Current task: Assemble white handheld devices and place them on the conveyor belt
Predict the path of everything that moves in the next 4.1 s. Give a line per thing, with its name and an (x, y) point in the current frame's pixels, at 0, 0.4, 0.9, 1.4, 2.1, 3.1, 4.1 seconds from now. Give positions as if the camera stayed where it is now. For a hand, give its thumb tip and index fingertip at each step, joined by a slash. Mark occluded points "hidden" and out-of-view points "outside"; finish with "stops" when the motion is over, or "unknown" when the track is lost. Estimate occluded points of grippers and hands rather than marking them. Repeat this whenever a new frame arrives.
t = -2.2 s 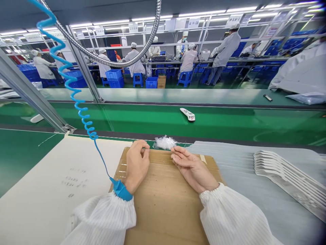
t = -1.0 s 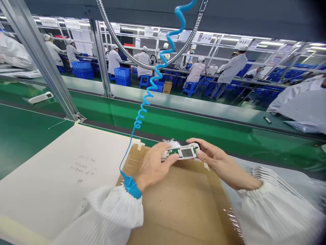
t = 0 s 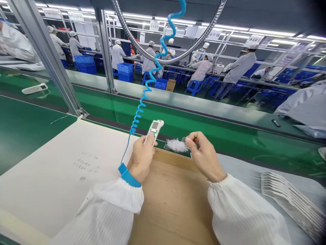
white handheld device body: (154, 131) (158, 133) (161, 136) (175, 145) (183, 146) (222, 169) (208, 156)
white plastic front cover: hidden hidden (299, 211) (249, 168) (185, 155) (201, 174) (186, 157)
left hand: (155, 134)/(156, 144) (160, 132)/(156, 142) (166, 137)/(160, 141) (169, 136)/(170, 145) (179, 152)/(173, 153) (197, 181)/(190, 163) (178, 152)/(175, 161)
right hand: (184, 140)/(185, 144) (194, 153)/(194, 149) (298, 216)/(299, 217) (227, 164)/(228, 168) (194, 156)/(186, 146) (206, 150)/(205, 159) (205, 146)/(190, 148)

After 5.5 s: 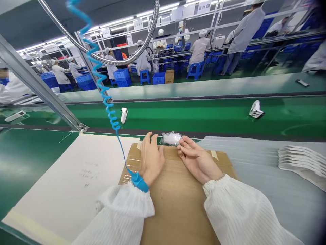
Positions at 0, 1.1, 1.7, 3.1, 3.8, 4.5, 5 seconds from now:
white handheld device body: (256, 110) (256, 110) (256, 110) (192, 111) (176, 153) (158, 138) (163, 144)
left hand: (161, 145)/(158, 135) (158, 145)/(154, 134) (158, 145)/(154, 134) (156, 145)/(160, 143) (185, 162)/(188, 164) (164, 142)/(167, 138) (170, 148)/(174, 144)
right hand: (180, 145)/(184, 138) (178, 149)/(182, 140) (178, 148)/(182, 139) (192, 117)/(193, 119) (191, 149)/(190, 149) (177, 136)/(173, 138) (178, 134)/(177, 140)

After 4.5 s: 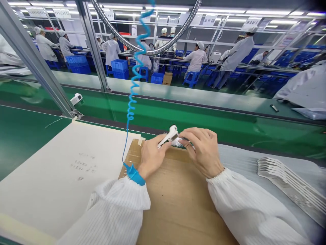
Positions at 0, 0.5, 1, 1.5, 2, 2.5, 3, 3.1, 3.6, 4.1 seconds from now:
white handheld device body: (169, 137) (172, 143) (160, 133) (162, 134) (183, 137) (183, 129) (221, 154) (227, 159) (208, 148) (210, 148)
white plastic front cover: hidden hidden hidden (288, 188) (182, 143) (179, 145) (200, 159) (206, 164) (185, 151) (192, 151)
left hand: (169, 141)/(171, 138) (174, 148)/(177, 144) (161, 135)/(161, 139) (163, 137)/(161, 139) (179, 142)/(173, 139) (171, 137)/(171, 135) (197, 167)/(192, 153) (200, 171)/(193, 157) (191, 154)/(189, 143) (184, 155)/(183, 149)
right hand: (183, 137)/(180, 139) (185, 136)/(183, 141) (189, 142)/(189, 143) (288, 189)/(291, 191) (182, 141)/(187, 132) (193, 145)/(188, 138) (213, 138)/(201, 147) (213, 139)/(205, 151) (192, 142)/(183, 144) (206, 139)/(201, 141)

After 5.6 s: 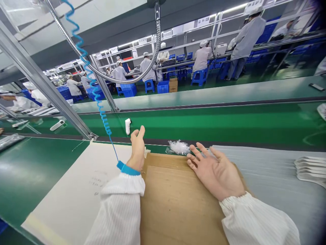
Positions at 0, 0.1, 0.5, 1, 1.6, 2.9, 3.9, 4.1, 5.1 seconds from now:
white handheld device body: (322, 111) (322, 111) (322, 111) (322, 111) (322, 111) (322, 111) (322, 111) (322, 111) (204, 121)
left hand: (144, 134)/(140, 130) (149, 145)/(142, 135) (161, 161)/(166, 146) (161, 158)/(164, 147) (163, 153)/(165, 148) (157, 160)/(166, 152) (158, 154)/(165, 152) (159, 155)/(166, 152) (162, 151)/(167, 149)
right hand: (205, 153)/(200, 144) (208, 163)/(200, 143) (196, 166)/(191, 150) (192, 162)/(191, 151) (190, 162)/(191, 151) (191, 162)/(190, 151) (191, 162)/(191, 151) (191, 162)/(190, 152) (218, 117)/(217, 117)

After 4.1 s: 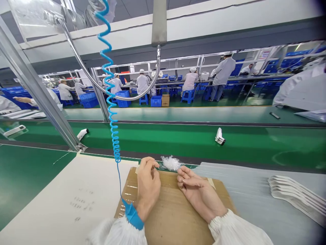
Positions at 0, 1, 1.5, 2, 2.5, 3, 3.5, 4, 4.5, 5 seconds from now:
white handheld device body: (220, 136) (195, 139) (177, 181) (163, 164) (145, 159) (153, 160) (152, 161) (154, 163) (179, 169) (190, 175)
white plastic front cover: hidden hidden hidden hidden hidden hidden (232, 176) (178, 170) (179, 172) (192, 178)
left hand: (152, 172)/(159, 168) (155, 167)/(159, 166) (183, 187)/(188, 188) (161, 172)/(166, 162) (153, 161)/(152, 158) (164, 168)/(160, 158) (167, 168)/(164, 161) (167, 166)/(166, 167) (177, 176)/(177, 166) (191, 192)/(188, 181)
right hand: (182, 180)/(182, 169) (205, 136)/(204, 135) (190, 161)/(185, 158) (182, 172)/(183, 180) (198, 167)/(197, 166) unknown

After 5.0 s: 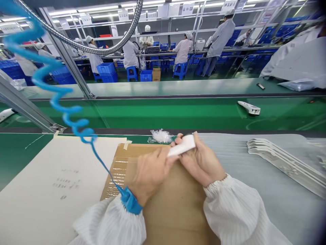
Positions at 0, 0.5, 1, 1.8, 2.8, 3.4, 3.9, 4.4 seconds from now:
white handheld device body: (182, 145) (163, 150) (163, 144) (128, 113) (98, 114) stops
white handheld device body: (250, 108) (250, 108) (250, 108) (250, 108) (250, 108) (250, 108) (250, 108) (212, 127)
white plastic front cover: (182, 147) (168, 150) (165, 144) hidden hidden hidden hidden hidden
left hand: (180, 160)/(177, 150) (174, 152)/(176, 140) (156, 139)/(156, 155) (125, 120)/(122, 114) (138, 150)/(140, 137) (145, 144)/(142, 136) (143, 148)/(143, 137) (155, 146)/(148, 140)
right hand: (193, 130)/(187, 139) (175, 141)/(166, 140) (184, 134)/(171, 134) (173, 139)/(172, 136) stops

